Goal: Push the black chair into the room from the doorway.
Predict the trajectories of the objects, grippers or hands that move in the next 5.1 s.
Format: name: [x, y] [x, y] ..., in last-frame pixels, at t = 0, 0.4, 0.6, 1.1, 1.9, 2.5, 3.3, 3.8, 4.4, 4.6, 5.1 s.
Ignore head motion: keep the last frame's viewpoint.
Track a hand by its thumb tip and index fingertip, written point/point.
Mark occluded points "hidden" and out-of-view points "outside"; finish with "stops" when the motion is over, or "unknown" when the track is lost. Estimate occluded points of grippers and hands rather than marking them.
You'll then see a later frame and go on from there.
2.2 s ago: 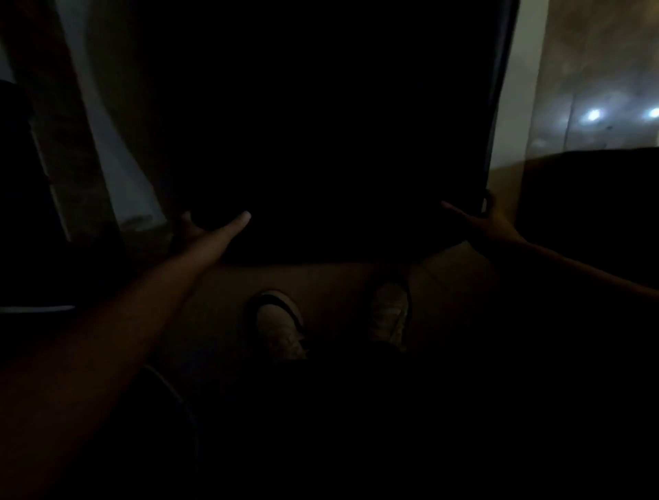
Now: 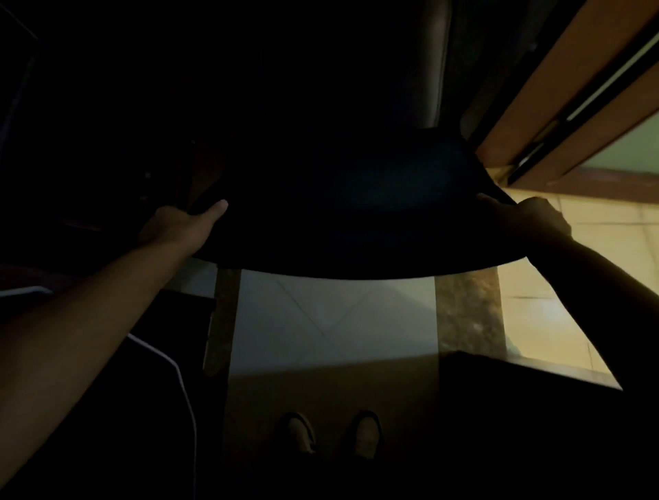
black office chair: [350, 165] outside outside outside outside outside outside outside outside outside outside
left hand: [227, 195]/[180, 209] [178, 25]/[152, 56] outside outside outside outside outside outside outside outside outside
right hand: [476, 192]/[509, 220] [507, 17]/[542, 24] outside outside outside outside outside outside outside outside outside

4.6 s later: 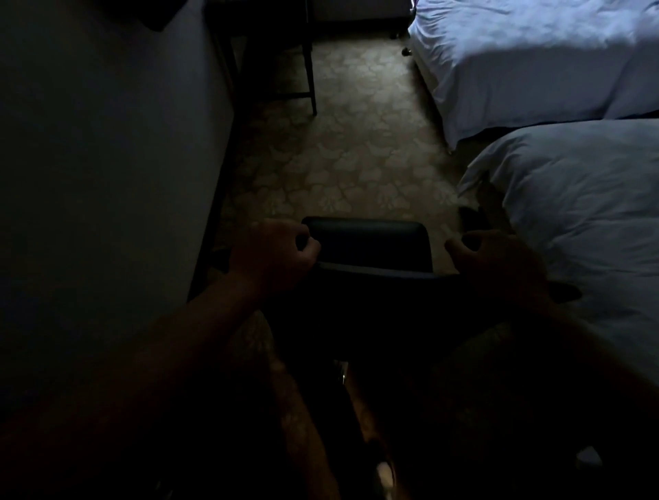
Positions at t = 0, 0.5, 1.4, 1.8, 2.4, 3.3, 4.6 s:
black office chair: [366, 289] [341, 168] [308, 58] [316, 32] outside outside outside
left hand: [312, 237]/[298, 254] [278, 128]/[271, 147] [275, 30]/[270, 48] [289, 2]/[286, 19] outside outside outside
right hand: [445, 239]/[452, 260] [368, 153]/[383, 179] [342, 53]/[345, 66] [348, 25]/[349, 32] outside outside outside

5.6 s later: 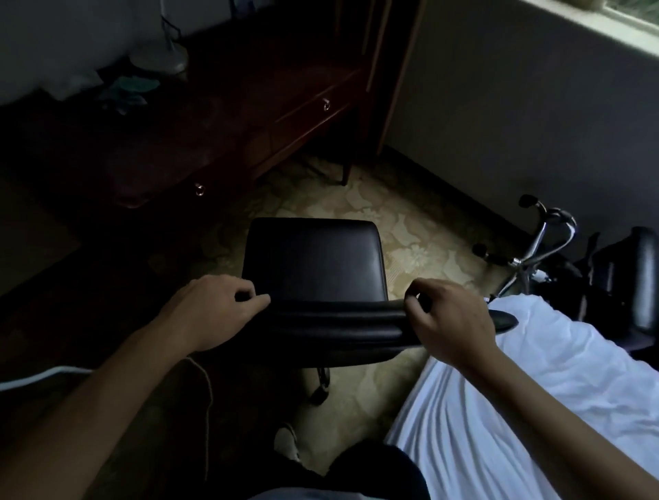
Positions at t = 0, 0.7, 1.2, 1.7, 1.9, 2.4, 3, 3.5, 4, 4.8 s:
black office chair: [319, 304] [398, 279] [420, 273] [445, 236] [441, 218] [428, 202] [396, 166] [344, 146] [278, 131] [230, 121]
left hand: [272, 294]/[258, 315] [365, 302]/[361, 327] [411, 296]/[413, 321] [455, 256]/[466, 279] [446, 240]/[458, 262] [414, 224]/[432, 241] [367, 193]/[380, 212] [283, 156]/[293, 178] [189, 122]/[199, 148] [143, 104]/[147, 127]
right hand: [411, 296]/[415, 307] [471, 267]/[475, 274] [501, 228]/[503, 233] [496, 185]/[491, 193] [488, 165]/[483, 172] [465, 150]/[464, 161] [422, 130]/[430, 139] [350, 103]/[357, 115] [269, 76]/[278, 90] [227, 62]/[230, 75]

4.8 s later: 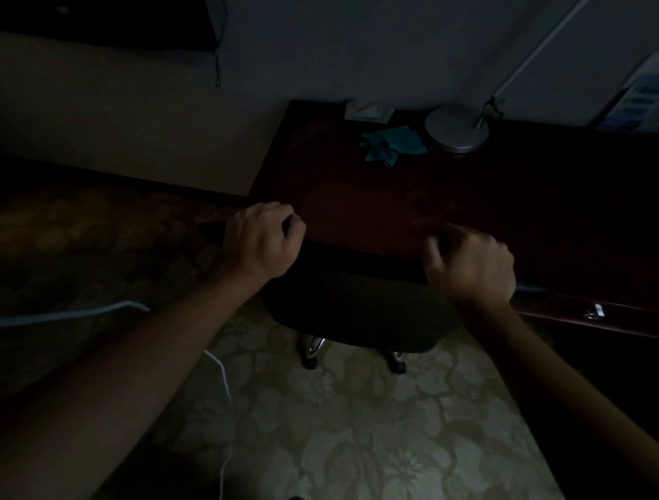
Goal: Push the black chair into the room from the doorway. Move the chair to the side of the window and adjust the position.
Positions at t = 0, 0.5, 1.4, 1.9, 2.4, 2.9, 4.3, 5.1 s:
black office chair: [358, 299] [323, 299] [366, 367] outside hidden hidden hidden hidden
left hand: [294, 216]/[279, 236] [296, 211]/[285, 228] [357, 255]/[356, 264] outside unknown
right hand: [432, 234]/[433, 240] [347, 231]/[363, 252] [452, 306]/[447, 281] unknown

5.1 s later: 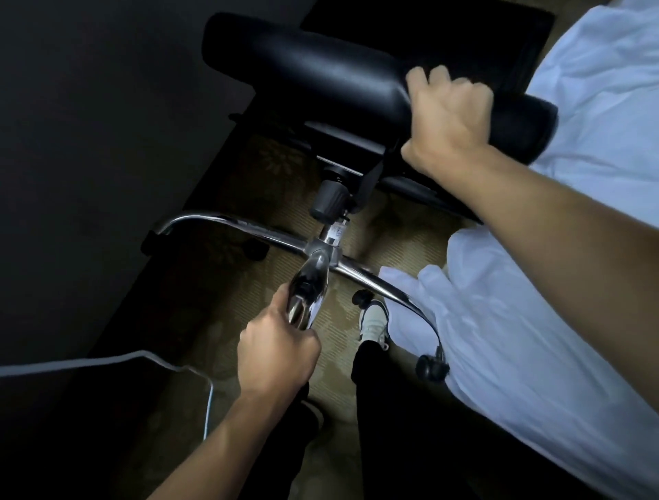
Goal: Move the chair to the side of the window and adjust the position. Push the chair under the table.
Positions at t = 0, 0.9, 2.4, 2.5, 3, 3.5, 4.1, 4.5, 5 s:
black office chair: [366, 108] [326, 278] outside [229, 498] outside outside hidden hidden hidden
left hand: [302, 333]/[297, 277] [252, 462]/[239, 413] outside outside outside outside unknown
right hand: [420, 140]/[426, 75] [365, 340]/[375, 271] outside outside outside outside unknown

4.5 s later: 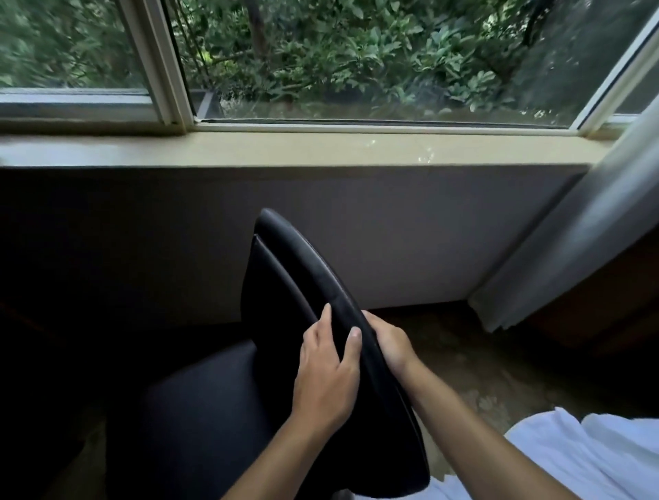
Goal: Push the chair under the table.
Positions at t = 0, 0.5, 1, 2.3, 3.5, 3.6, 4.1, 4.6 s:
black office chair: [283, 387] [237, 453] outside [218, 405] [197, 338] [190, 333] [135, 350] [35, 432]
left hand: [356, 328]/[329, 298] [299, 376]/[287, 341] outside outside/[240, 474] [294, 333]/[255, 330] [274, 342]/[239, 336] [179, 399]/[135, 395] outside
right hand: [356, 315]/[341, 318] [310, 369]/[298, 357] [268, 475]/[269, 466] [276, 336]/[244, 344] [224, 252]/[201, 266] [209, 254]/[187, 271] [131, 283]/[105, 303] [47, 354]/[22, 361]

